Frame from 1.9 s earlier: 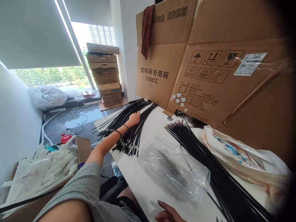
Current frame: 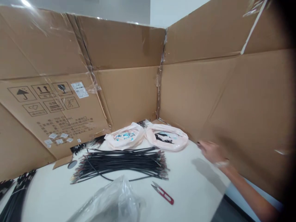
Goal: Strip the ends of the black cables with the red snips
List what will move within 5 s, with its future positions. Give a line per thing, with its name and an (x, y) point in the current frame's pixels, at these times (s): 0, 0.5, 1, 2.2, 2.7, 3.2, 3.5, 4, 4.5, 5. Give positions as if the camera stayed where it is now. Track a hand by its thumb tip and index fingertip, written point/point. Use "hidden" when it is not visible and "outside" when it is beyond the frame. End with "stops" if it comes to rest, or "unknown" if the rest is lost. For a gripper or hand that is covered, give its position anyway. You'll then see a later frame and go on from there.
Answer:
black cable: hidden hidden hidden hidden (3, 132) outside outside outside outside outside
right hand: (200, 147)/(197, 153) (171, 139)/(175, 131) outside/(65, 198) (187, 145)/(182, 144) (147, 137)/(142, 125) (88, 128)/(91, 124) (54, 158)/(62, 137) outside/(5, 198) (114, 218)/(105, 195) (63, 203)/(65, 166)

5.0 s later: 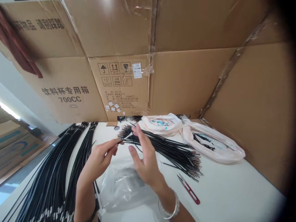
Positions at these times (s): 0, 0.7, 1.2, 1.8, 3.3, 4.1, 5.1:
black cable: (104, 148) (100, 146) (100, 147) (97, 148) (100, 153) (100, 156) (101, 142)
left hand: (117, 144)/(123, 143) (123, 143)/(128, 139) (124, 144)/(131, 139) (123, 145)/(132, 139) (127, 145)/(132, 141) (129, 146)/(135, 140) (128, 145)/(130, 147)
right hand: (132, 147)/(137, 124) (139, 143)/(139, 130) (144, 140)/(141, 127) (141, 138)/(140, 135) (140, 144)/(136, 144) (141, 144)/(142, 141) (138, 144)/(137, 145)

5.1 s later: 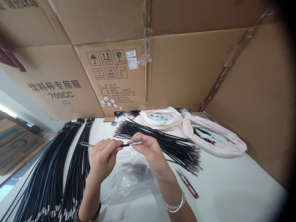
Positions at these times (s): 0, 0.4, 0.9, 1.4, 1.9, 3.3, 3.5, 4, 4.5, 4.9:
black cable: (87, 145) (94, 141) (97, 137) (99, 135) (100, 137) (103, 147) (101, 149) (77, 173) stops
left hand: (120, 145)/(123, 147) (119, 151)/(122, 156) (116, 153)/(120, 159) (108, 147)/(111, 148) (116, 153)/(117, 154) (122, 156)/(126, 160) (123, 152)/(125, 156) (128, 150)/(130, 149) (122, 150)/(124, 150) (122, 150)/(124, 149)
right hand: (131, 145)/(130, 146) (128, 157)/(129, 157) (124, 152)/(128, 155) (128, 162)/(129, 148) (129, 150)/(122, 152) (132, 146)/(127, 155) (129, 144)/(139, 135) (138, 142)/(136, 142) (132, 144)/(131, 144) (133, 143)/(130, 144)

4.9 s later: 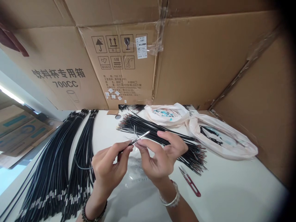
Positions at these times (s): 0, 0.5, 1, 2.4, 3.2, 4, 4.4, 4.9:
black cable: (82, 168) (84, 168) (81, 178) hidden (36, 143) (42, 127) (46, 127) (49, 127)
red snips: (190, 182) (190, 182) (190, 182) (193, 188) (145, 165) (139, 163) (137, 162) (136, 166)
right hand: (142, 140)/(139, 141) (137, 137)/(141, 134) (140, 142)/(134, 141) (191, 181)/(190, 178) (151, 161)/(145, 158) (144, 159)/(139, 159) (144, 160)/(138, 158) (142, 162)/(138, 163)

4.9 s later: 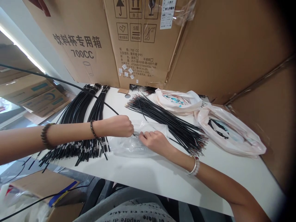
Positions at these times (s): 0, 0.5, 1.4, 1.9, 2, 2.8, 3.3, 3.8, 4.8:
black cable: (72, 84) (100, 84) (94, 86) (101, 91) (107, 91) (117, 92) (120, 93) (133, 80) (113, 64)
red snips: (140, 135) (142, 136) (141, 133) (145, 133) (145, 133) (144, 134) stops
left hand: (127, 125)/(123, 130) (129, 127)/(124, 131) (129, 123)/(126, 128) (129, 127)/(126, 129) (129, 126)/(125, 130) (132, 126)/(126, 131) (131, 127)/(126, 131) (130, 128)/(125, 131) (133, 127)/(128, 130)
right hand: (145, 134)/(142, 134) (147, 135)/(144, 134) (147, 132)/(143, 132) (152, 132)/(149, 133) (152, 133)/(149, 133) (150, 134)/(146, 132) (147, 134)/(145, 135) (146, 134)/(144, 135) (143, 136)/(147, 137)

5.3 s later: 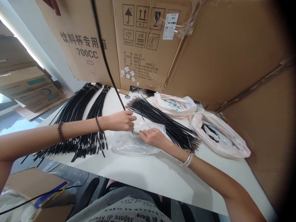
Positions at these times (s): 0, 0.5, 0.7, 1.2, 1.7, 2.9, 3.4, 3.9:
black cable: (106, 63) (120, 64) (119, 62) (118, 67) (118, 84) (111, 94) (106, 94) (107, 93)
left hand: (134, 127)/(129, 127) (131, 123)/(127, 126) stops

